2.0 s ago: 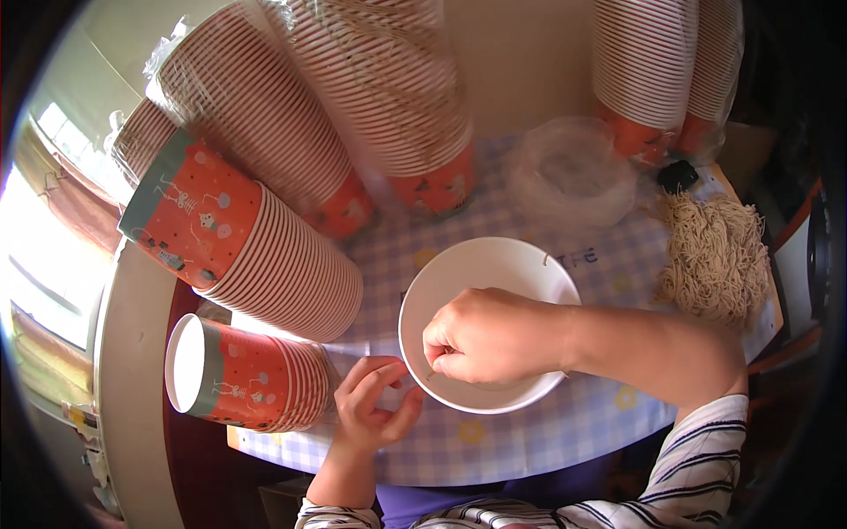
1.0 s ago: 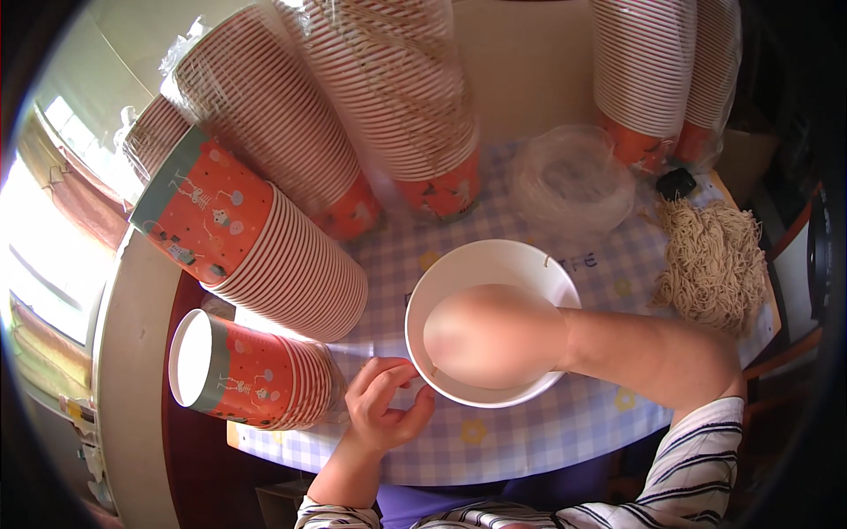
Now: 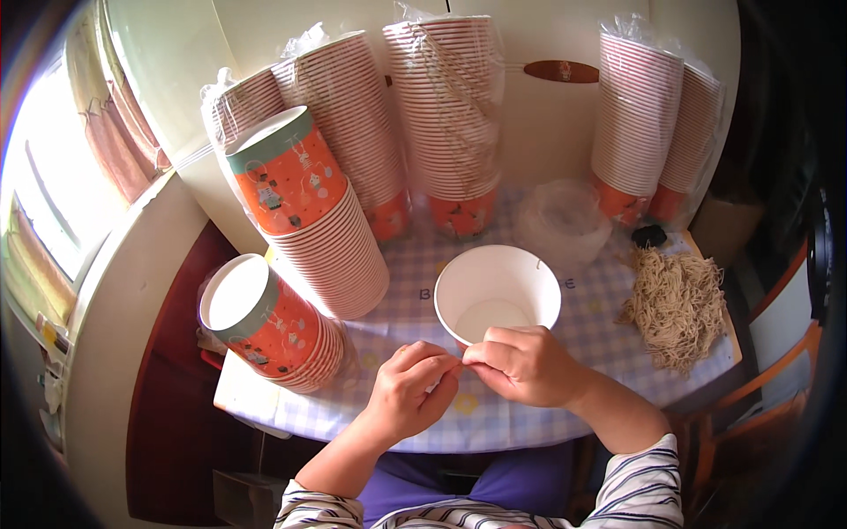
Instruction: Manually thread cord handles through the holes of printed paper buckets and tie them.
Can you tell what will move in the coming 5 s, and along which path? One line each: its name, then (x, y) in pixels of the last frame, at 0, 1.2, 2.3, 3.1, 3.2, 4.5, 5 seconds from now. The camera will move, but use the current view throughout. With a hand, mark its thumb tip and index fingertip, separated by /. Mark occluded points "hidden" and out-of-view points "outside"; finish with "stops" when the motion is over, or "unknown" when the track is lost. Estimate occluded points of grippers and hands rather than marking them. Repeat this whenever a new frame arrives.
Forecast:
orange printed paper bucket with white inside: (498, 299) (496, 321) (505, 320) (505, 318) (504, 317) (506, 313) (505, 299)
beige cord handle: (463, 358) (480, 317) (457, 342) stops
left hand: (451, 374)/(457, 364) (447, 297)/(431, 302) (445, 312)/(439, 316) stops
right hand: (473, 369)/(474, 359) (480, 324)/(483, 319) (467, 337)/(468, 338) (463, 335)/(462, 337) (463, 335)/(462, 337) (463, 337)/(464, 340) (467, 361)/(467, 350)

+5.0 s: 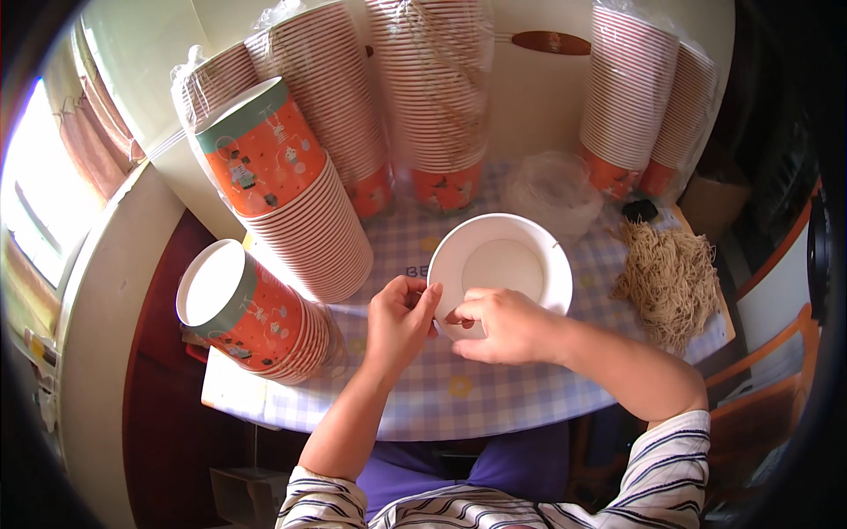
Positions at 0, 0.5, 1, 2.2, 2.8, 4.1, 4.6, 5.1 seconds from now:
orange printed paper bucket with white inside: (499, 275) (510, 267) (512, 264) (504, 262) (494, 261) (488, 257) (489, 257) (481, 254)
beige cord handle: (453, 319) (477, 316) (481, 313) (487, 302) (465, 304) (476, 302) (477, 298) (477, 306)
left hand: (438, 284)/(432, 292) (444, 317)/(449, 297) (465, 318)/(461, 313) (461, 311)/(458, 310) (446, 329)/(450, 331) (456, 307)/(465, 314) (440, 306)/(449, 314) (464, 339)/(466, 349)
right hand: (463, 343)/(462, 331) (481, 332)/(470, 313) (487, 327)/(473, 309) (481, 327)/(467, 297) (488, 318)/(474, 285) (464, 343)/(454, 339) (475, 339)/(472, 325) (477, 331)/(468, 323)

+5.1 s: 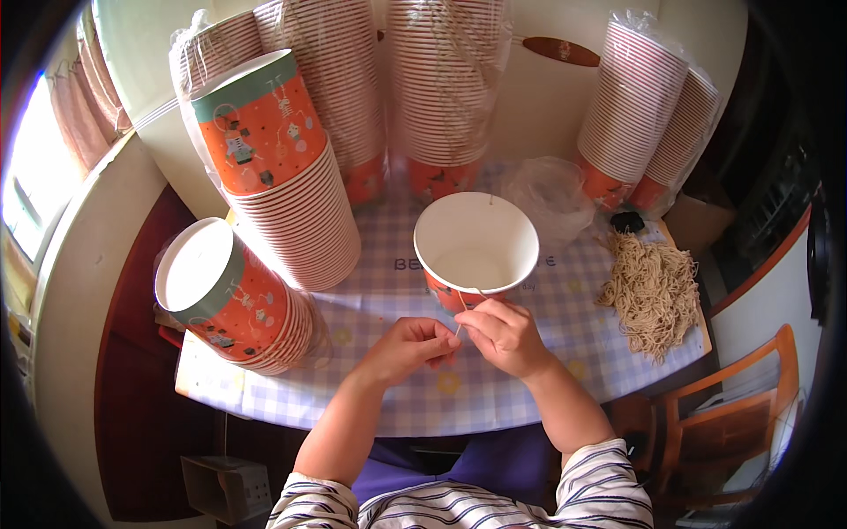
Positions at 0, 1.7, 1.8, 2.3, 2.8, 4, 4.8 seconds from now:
beige cord handle: (468, 303) (469, 295) (470, 295) (468, 292) (476, 283) (422, 281) (433, 293)
left hand: (454, 336)/(455, 346) (460, 329)/(461, 312) (459, 328)/(462, 313) (449, 320)/(449, 314) (431, 265)/(433, 260) (428, 301)/(434, 297) (430, 308)/(430, 302)
right hand: (468, 328)/(460, 319) (466, 324)/(467, 319) (466, 323)/(467, 319) (462, 328)/(465, 319) (522, 279)/(515, 263) (426, 269)/(419, 252) (448, 302)/(437, 292)

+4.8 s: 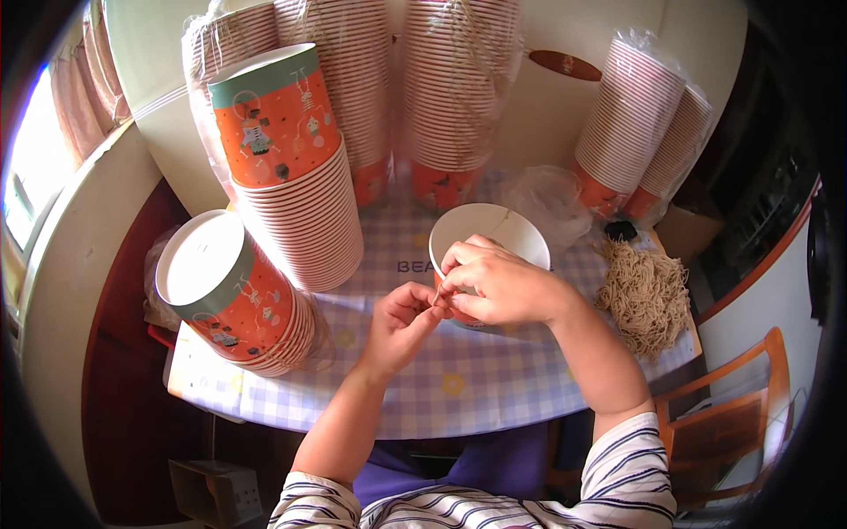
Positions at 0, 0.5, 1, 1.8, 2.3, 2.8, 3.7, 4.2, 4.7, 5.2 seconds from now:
beige cord handle: (443, 294) (454, 298) stops
left hand: (440, 308)/(440, 303) (441, 301)/(444, 293) (454, 309)/(459, 306) (457, 313)/(464, 309) (461, 320)/(465, 312) (461, 319)/(461, 316) (457, 313)/(458, 311) stops
right hand: (457, 302)/(446, 293) (465, 307)/(467, 298) (469, 308)/(473, 303) (472, 312)/(479, 307) (472, 311)/(478, 308) (470, 311)/(481, 311) (475, 309)/(478, 305) stops

